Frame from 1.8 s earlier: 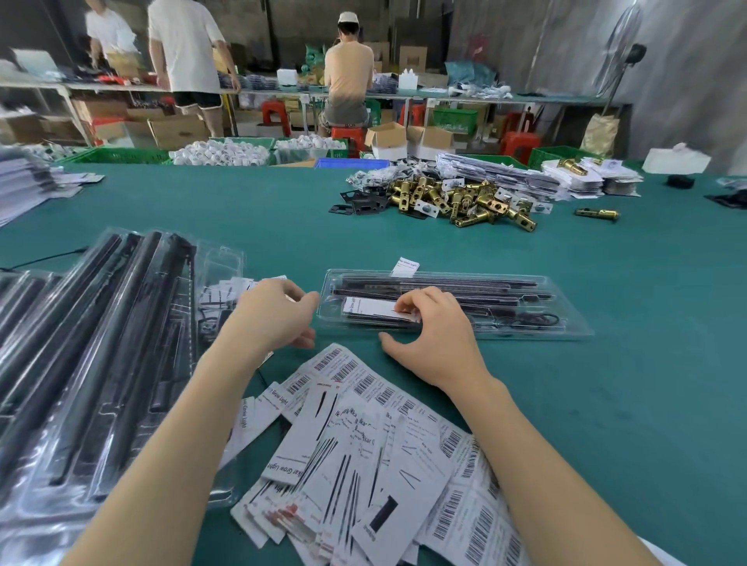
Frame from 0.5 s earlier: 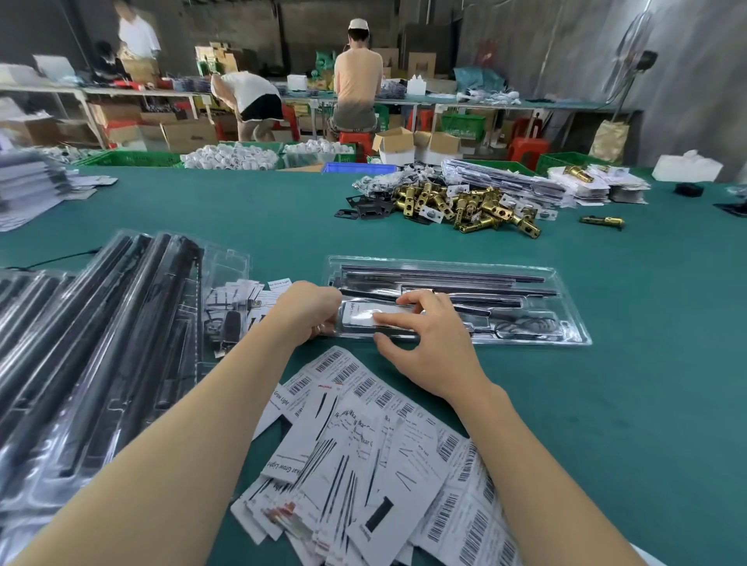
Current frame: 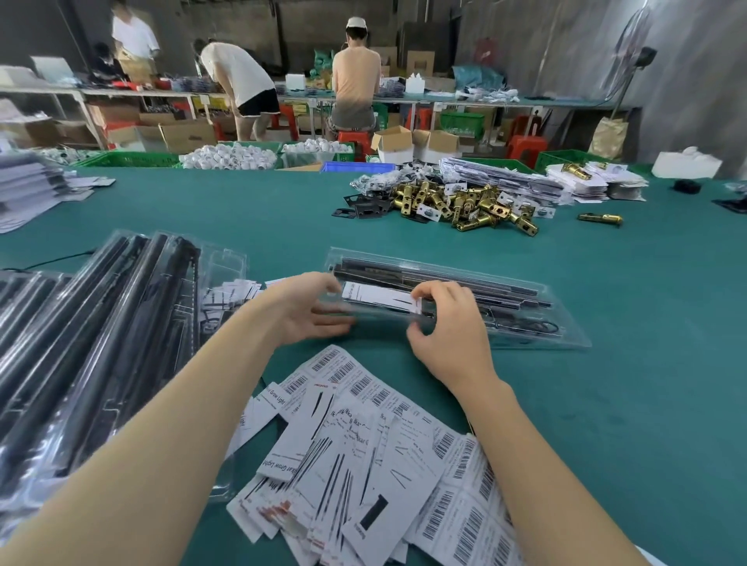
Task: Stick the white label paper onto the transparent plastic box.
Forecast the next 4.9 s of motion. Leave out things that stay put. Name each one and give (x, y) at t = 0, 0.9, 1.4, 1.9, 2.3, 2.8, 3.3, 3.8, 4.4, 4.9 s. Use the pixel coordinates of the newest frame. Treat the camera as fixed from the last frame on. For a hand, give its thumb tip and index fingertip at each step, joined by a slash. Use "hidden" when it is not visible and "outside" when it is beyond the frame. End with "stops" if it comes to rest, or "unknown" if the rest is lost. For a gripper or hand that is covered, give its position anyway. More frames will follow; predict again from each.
clear plastic box with black rods: (453, 300) (389, 260) (403, 260) (400, 259) (414, 262) (387, 274) (354, 265) (365, 263) (379, 285) (384, 288)
left hand: (343, 294)/(340, 292) (336, 286)/(337, 288) (352, 293)/(352, 291) (358, 295)/(357, 287) (355, 285)/(359, 284) (300, 268)/(313, 276) (321, 282)/(329, 280) (348, 291)/(338, 284) (365, 278)/(339, 280) (376, 294)/(358, 292)
right hand: (412, 323)/(413, 298) (398, 297)/(396, 332) (405, 289)/(406, 288) (406, 289)/(406, 291) (412, 287)/(412, 288) (484, 280)/(482, 285) (482, 291)/(465, 276) (487, 304)/(482, 292) (386, 317)/(389, 295) (401, 321)/(400, 304)

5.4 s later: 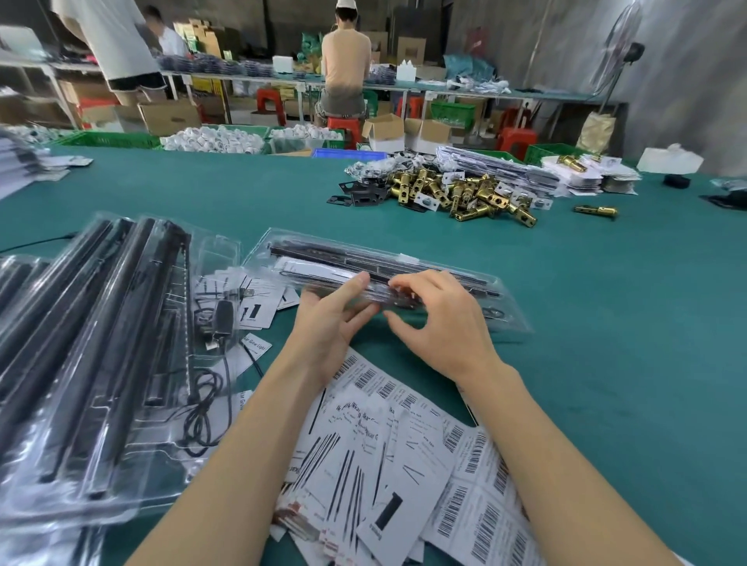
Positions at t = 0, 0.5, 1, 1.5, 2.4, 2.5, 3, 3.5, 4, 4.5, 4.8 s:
clear plastic box with black rods: (385, 279) (395, 280) (395, 282) (386, 284) (399, 260) (394, 224) (444, 219) (416, 277) (412, 284) stops
left hand: (369, 275)/(339, 277) (339, 260)/(344, 268) (339, 261)/(342, 271) (344, 277)/(336, 284) (327, 229)/(346, 246) (320, 233)/(341, 246) (346, 256)/(344, 267) (302, 273)/(298, 276) (299, 283)/(294, 281) (294, 271)/(292, 280) (293, 276)/(291, 282)
right hand: (393, 312)/(394, 289) (409, 283)/(406, 281) (399, 301)/(405, 286) (380, 331)/(392, 315) (410, 272)/(407, 251) (411, 236)/(407, 215) (468, 219)/(468, 218) (500, 281)/(494, 282) (525, 292)/(523, 292) (528, 297)/(526, 291) (526, 290)/(524, 291)

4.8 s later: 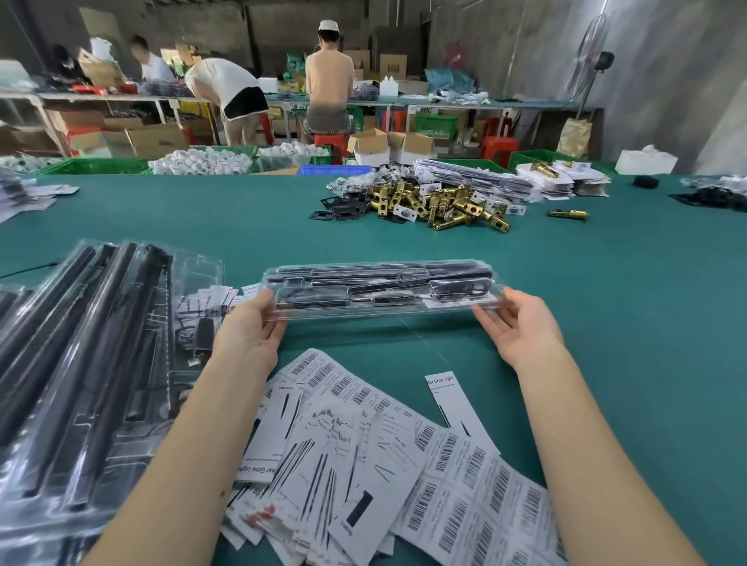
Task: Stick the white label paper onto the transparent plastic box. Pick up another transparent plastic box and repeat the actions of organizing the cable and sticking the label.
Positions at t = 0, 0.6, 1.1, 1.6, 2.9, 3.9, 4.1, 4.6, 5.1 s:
clear plastic box with black rods: (382, 289) (394, 293) (383, 304) (379, 307) (385, 304) stops
left hand: (273, 291)/(270, 296) (329, 299)/(312, 285) (359, 328)/(358, 307) (355, 325)/(359, 312) (320, 341)/(314, 340) (334, 324)/(337, 323) (334, 326)/(335, 322) (336, 330)/(336, 329) (331, 328)/(336, 331)
right hand: (495, 294)/(494, 294) (497, 279)/(501, 287) (495, 290)/(502, 296) (415, 308)/(415, 298) (321, 364)/(323, 352) (340, 333)/(341, 325) (341, 333)/(339, 325) (339, 336)/(347, 316) (342, 340)/(348, 314)

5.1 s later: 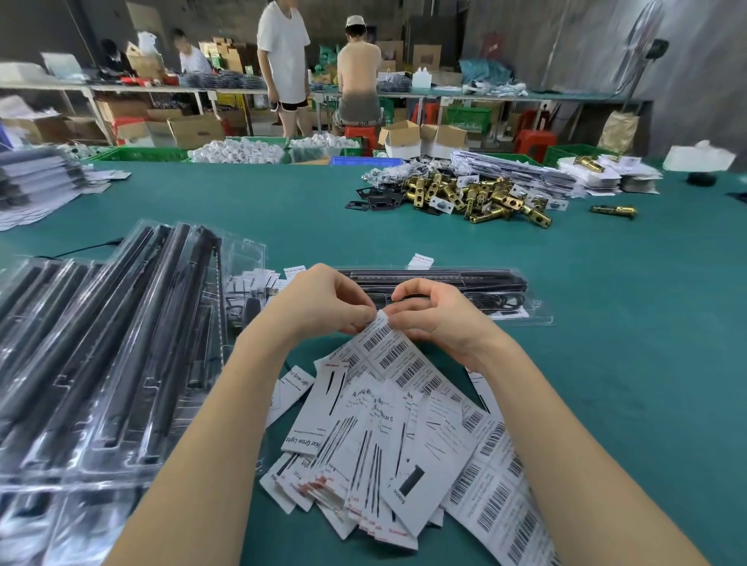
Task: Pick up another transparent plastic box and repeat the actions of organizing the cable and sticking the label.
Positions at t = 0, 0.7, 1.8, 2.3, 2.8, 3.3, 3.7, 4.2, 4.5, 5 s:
small white barcode sticker: hidden hidden (369, 313) (369, 274) (381, 271) (418, 265) (371, 285) (362, 297) (362, 302) (364, 304)
left hand: (373, 313)/(377, 317) (382, 307)/(379, 314) (349, 289)/(356, 301) (354, 267)/(361, 270) (344, 255)/(351, 271) (348, 300)/(342, 290) (380, 333)/(358, 317) (361, 313)/(339, 287) (360, 325)/(348, 293) (364, 322)/(364, 308)
right hand: (384, 325)/(390, 300) (387, 322)/(391, 301) (393, 324)/(393, 308) (359, 311)/(366, 264) (399, 276)/(396, 274) (437, 261)/(438, 261) (386, 275)/(391, 276) (380, 288)/(382, 290) (380, 293)/(381, 295) (378, 295)/(381, 294)

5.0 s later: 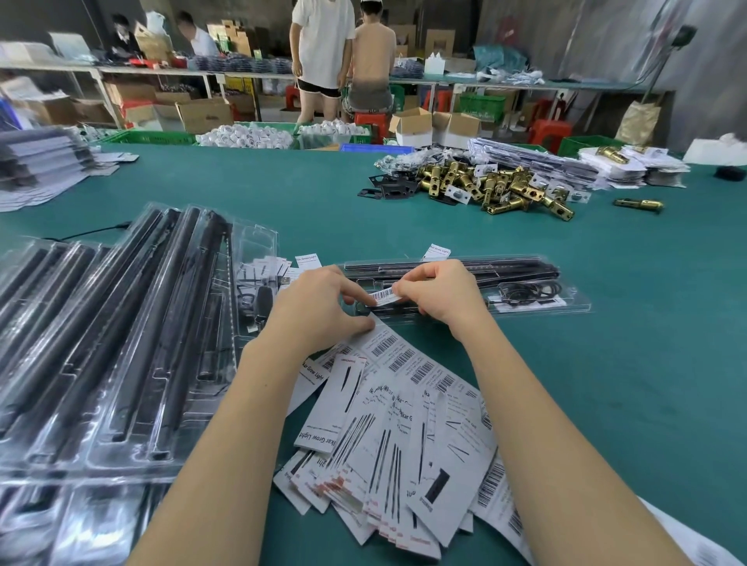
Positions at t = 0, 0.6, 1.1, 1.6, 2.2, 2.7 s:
clear plastic box with black rods: (461, 287) (458, 286) (461, 285) (464, 278) (511, 228) (516, 244)
left hand: (380, 315)/(380, 300) (376, 315)/(377, 306) (361, 283)/(341, 285) (358, 259)/(350, 270) (447, 208)/(423, 217) (439, 237)/(410, 232)
right hand: (395, 287)/(398, 286) (383, 285)/(411, 256) (422, 282)/(419, 256) (464, 235)/(460, 234) (500, 251)/(491, 254) (471, 259)/(463, 263)

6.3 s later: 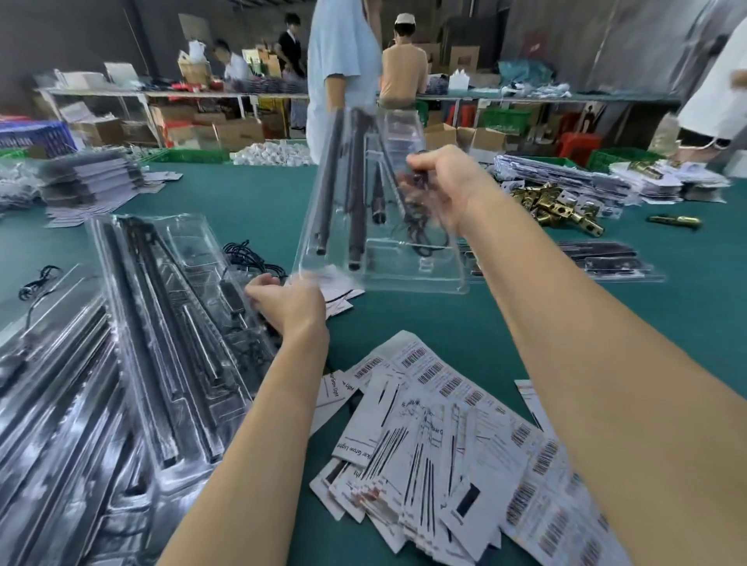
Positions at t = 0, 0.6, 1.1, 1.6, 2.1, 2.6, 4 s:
clear plastic box with black rods: (379, 201) (461, 201) (509, 139) (486, 308) stops
clear plastic box with black rods: (181, 338) (182, 341) (182, 340) (183, 340) (194, 342) (178, 340) (215, 346)
black USB cable: (420, 222) (495, 223) (535, 102) (492, 285) (500, 284) (499, 282) (475, 260)
left hand: (296, 282)/(274, 279) (296, 274)/(283, 273) (302, 272)/(295, 270) (343, 268)/(346, 269) (371, 295)/(363, 297) (319, 290)/(305, 298) (455, 270)/(462, 265)
right hand: (407, 166)/(402, 167) (502, 173)/(500, 170) (525, 130)/(534, 113) (473, 330)/(470, 323) (468, 334)/(469, 323) (489, 306)/(493, 315) (520, 247)/(501, 248)

